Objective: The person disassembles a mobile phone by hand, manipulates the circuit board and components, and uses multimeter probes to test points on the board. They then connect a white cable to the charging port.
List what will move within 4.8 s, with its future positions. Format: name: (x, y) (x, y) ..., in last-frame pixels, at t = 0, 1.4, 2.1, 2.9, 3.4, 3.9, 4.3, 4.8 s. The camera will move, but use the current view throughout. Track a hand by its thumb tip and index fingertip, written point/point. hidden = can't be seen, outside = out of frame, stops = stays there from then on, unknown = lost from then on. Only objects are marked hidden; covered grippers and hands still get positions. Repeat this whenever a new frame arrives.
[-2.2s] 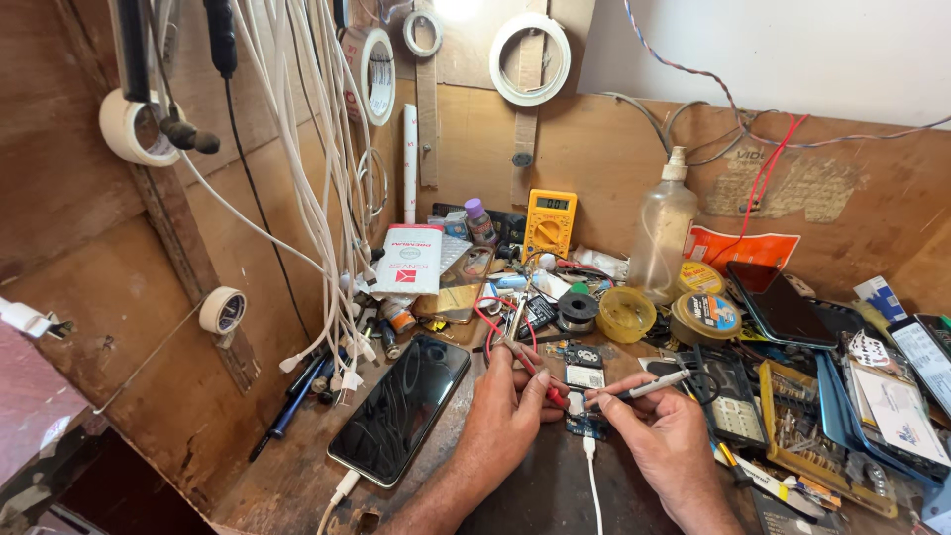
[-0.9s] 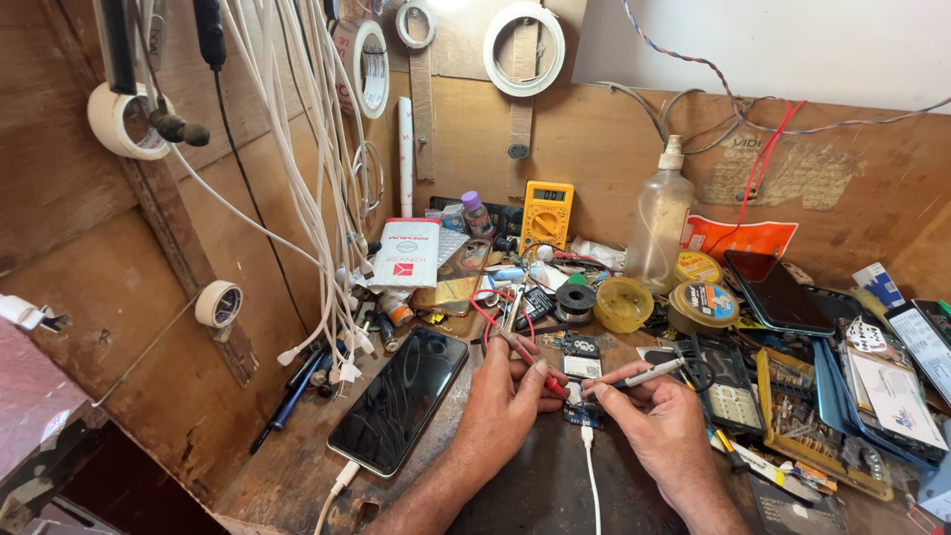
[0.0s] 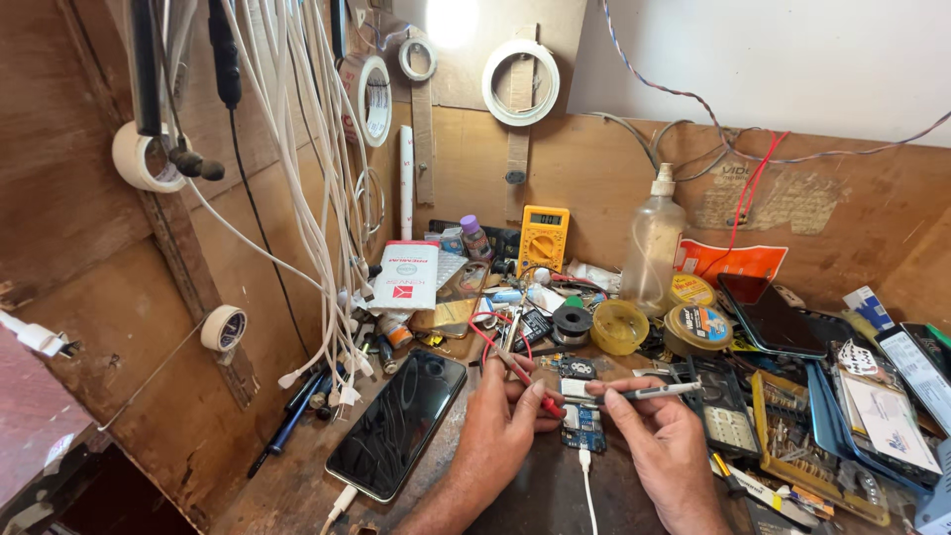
red multimeter probe: (532, 388) (632, 376) (634, 399) stops
black and grey multimeter probe: (649, 392) (526, 357) (526, 378) (534, 384) stops
left hand: (539, 386)/(534, 368) (539, 383)/(528, 363) (539, 391)/(531, 385) (544, 392)/(534, 393) (547, 391)/(533, 394) (548, 391)/(538, 387) stops

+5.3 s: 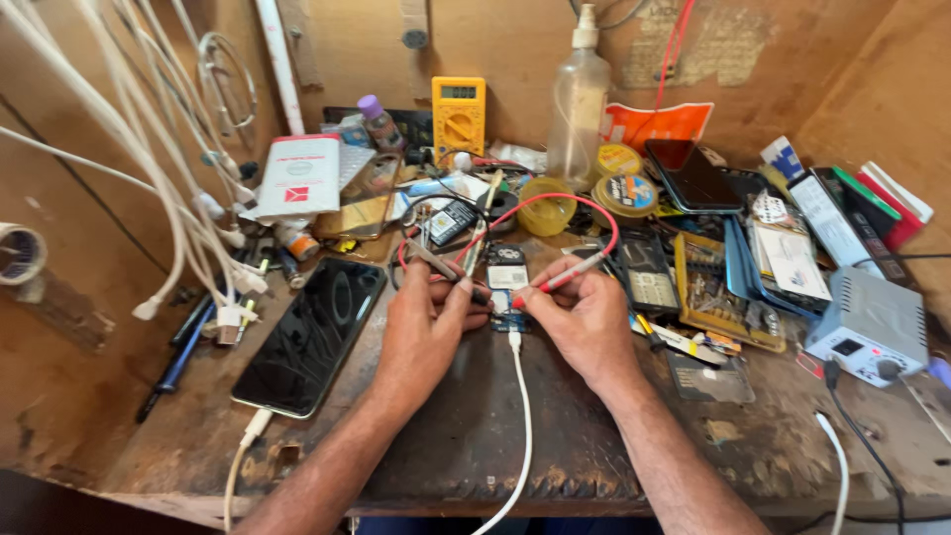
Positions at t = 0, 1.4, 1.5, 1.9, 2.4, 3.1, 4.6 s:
red multimeter probe: (559, 278) (556, 258) (524, 241) (414, 171) (375, 213) stops
black and grey multimeter probe: (452, 275) (448, 268) (464, 257) (402, 200) hidden hidden hidden
phone circuit board: (508, 287) (508, 287) (508, 287) (508, 287) (516, 287) (514, 263) (427, 124)
white charging cable: (529, 434) (529, 434) (529, 434) (529, 434) (529, 434) (527, 392) (500, 347)
left hand: (467, 285)/(457, 284) (464, 282)/(459, 267) (483, 283)/(476, 264) (432, 190)/(426, 205) (510, 276)/(478, 252) (522, 246)/(509, 248) (438, 128)/(436, 120)
right hand: (525, 294)/(533, 295) (533, 280)/(533, 262) (520, 290)/(515, 263) (528, 277)/(528, 250) (569, 255)/(572, 248) (558, 261)/(557, 261) (487, 183)/(492, 211)

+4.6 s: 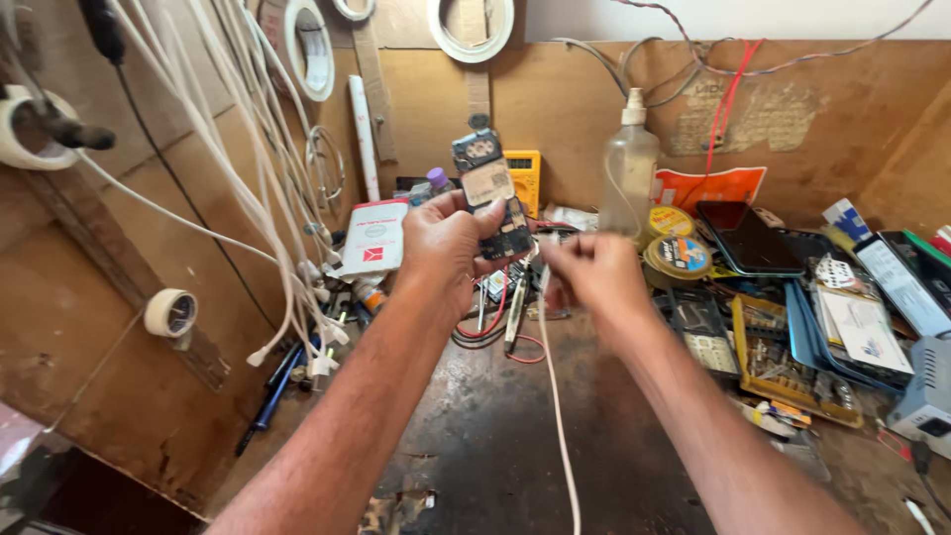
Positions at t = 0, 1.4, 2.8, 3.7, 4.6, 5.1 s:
phone circuit board: (492, 195) (441, 171) (618, 349) (626, 338) (805, 326) (786, 323)
white charging cable: (556, 401) (543, 431) (585, 433) stops
phone front housing with keypad: (706, 336) (706, 336) (706, 336) (706, 336) (704, 330) (680, 318)
left hand: (502, 200)/(501, 193) (452, 184)/(450, 172) (596, 316)/(589, 311) (610, 312)/(597, 314) (675, 309)/(650, 302) (661, 304)/(639, 295)
right hand: (545, 245)/(550, 269) (520, 273)/(522, 284) (625, 335)/(618, 335) (605, 351)/(640, 327) (778, 326)/(794, 331) (762, 323)/(778, 326)

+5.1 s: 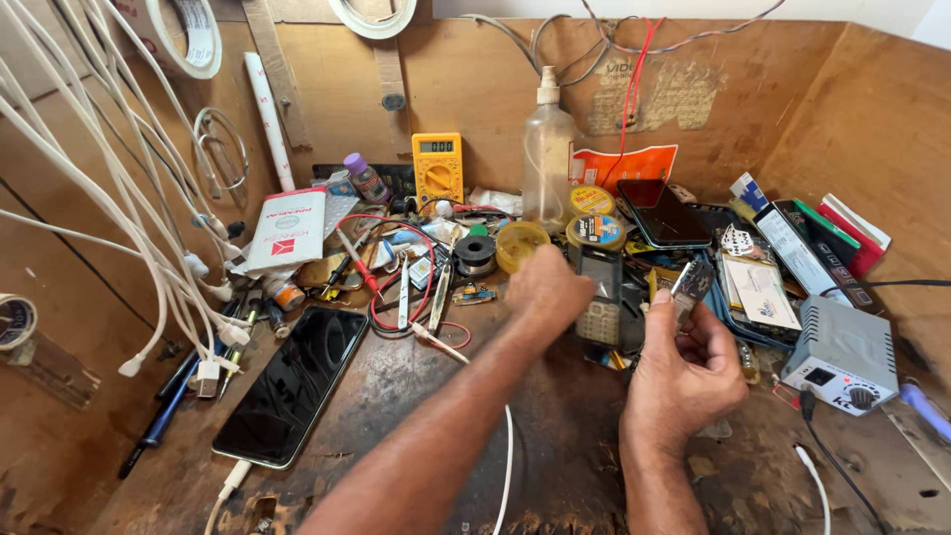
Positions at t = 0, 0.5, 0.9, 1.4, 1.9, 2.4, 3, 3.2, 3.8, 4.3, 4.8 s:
phone circuit board: (687, 294) (644, 285) (598, 281) (519, 272) (493, 282) stops
phone front housing with keypad: (597, 297) (484, 273) (483, 283) (486, 284) (478, 290) (485, 294) stops
left hand: (579, 284)/(559, 277) (494, 259)/(514, 242) (450, 256)/(492, 244) (455, 263)/(478, 241) (466, 270)/(474, 236) (474, 276)/(478, 238) (472, 277)/(483, 243) stops
right hand: (666, 296)/(681, 297) (630, 296)/(645, 291) (591, 294)/(607, 284) (509, 276)/(526, 267) (477, 287)/(504, 254) (477, 290)/(508, 254) (479, 291)/(508, 257) stops

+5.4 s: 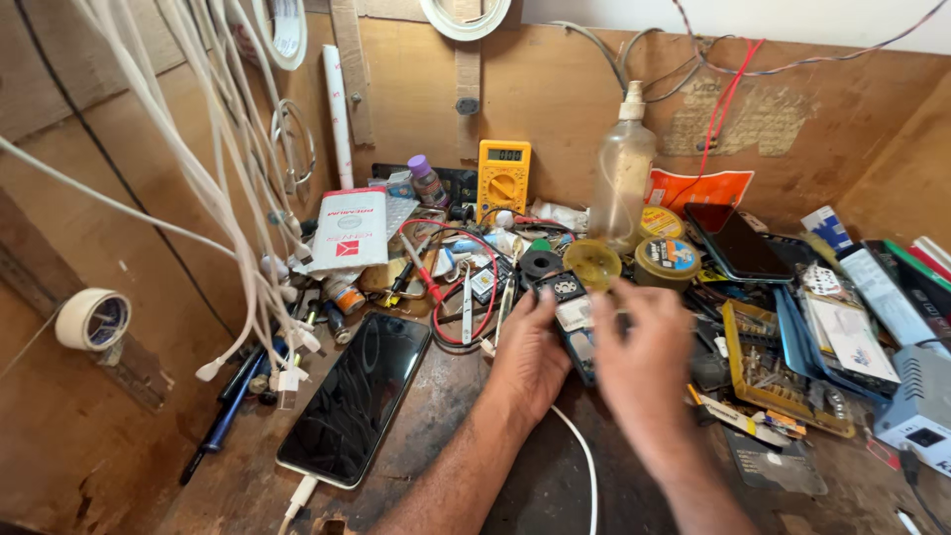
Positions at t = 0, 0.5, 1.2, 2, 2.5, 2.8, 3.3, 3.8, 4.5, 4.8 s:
phone circuit board: (576, 321) (574, 325) (575, 329) (583, 337) (575, 343) (575, 345) (585, 345) (591, 346) stops
phone front housing with keypad: (574, 327) (572, 328) (574, 330) (583, 337) (575, 343) (575, 345) (585, 345) (591, 346) stops
left hand: (552, 289)/(562, 274) (570, 304)/(561, 280) (572, 307)/(546, 273) (580, 301)/(577, 286) (575, 295)/(580, 287) (576, 297)/(581, 290) (543, 288)/(580, 282) (557, 298)/(584, 279) (567, 305)/(586, 289) (564, 303)/(582, 288)
right hand: (595, 303)/(613, 283) (617, 346)/(606, 351) (611, 353)/(608, 355) (608, 353)/(602, 361) (603, 357)/(595, 363) (601, 359)/(594, 364) (612, 354)/(602, 362) (619, 346)/(605, 360) (591, 299)/(584, 306) (601, 298)/(586, 304)

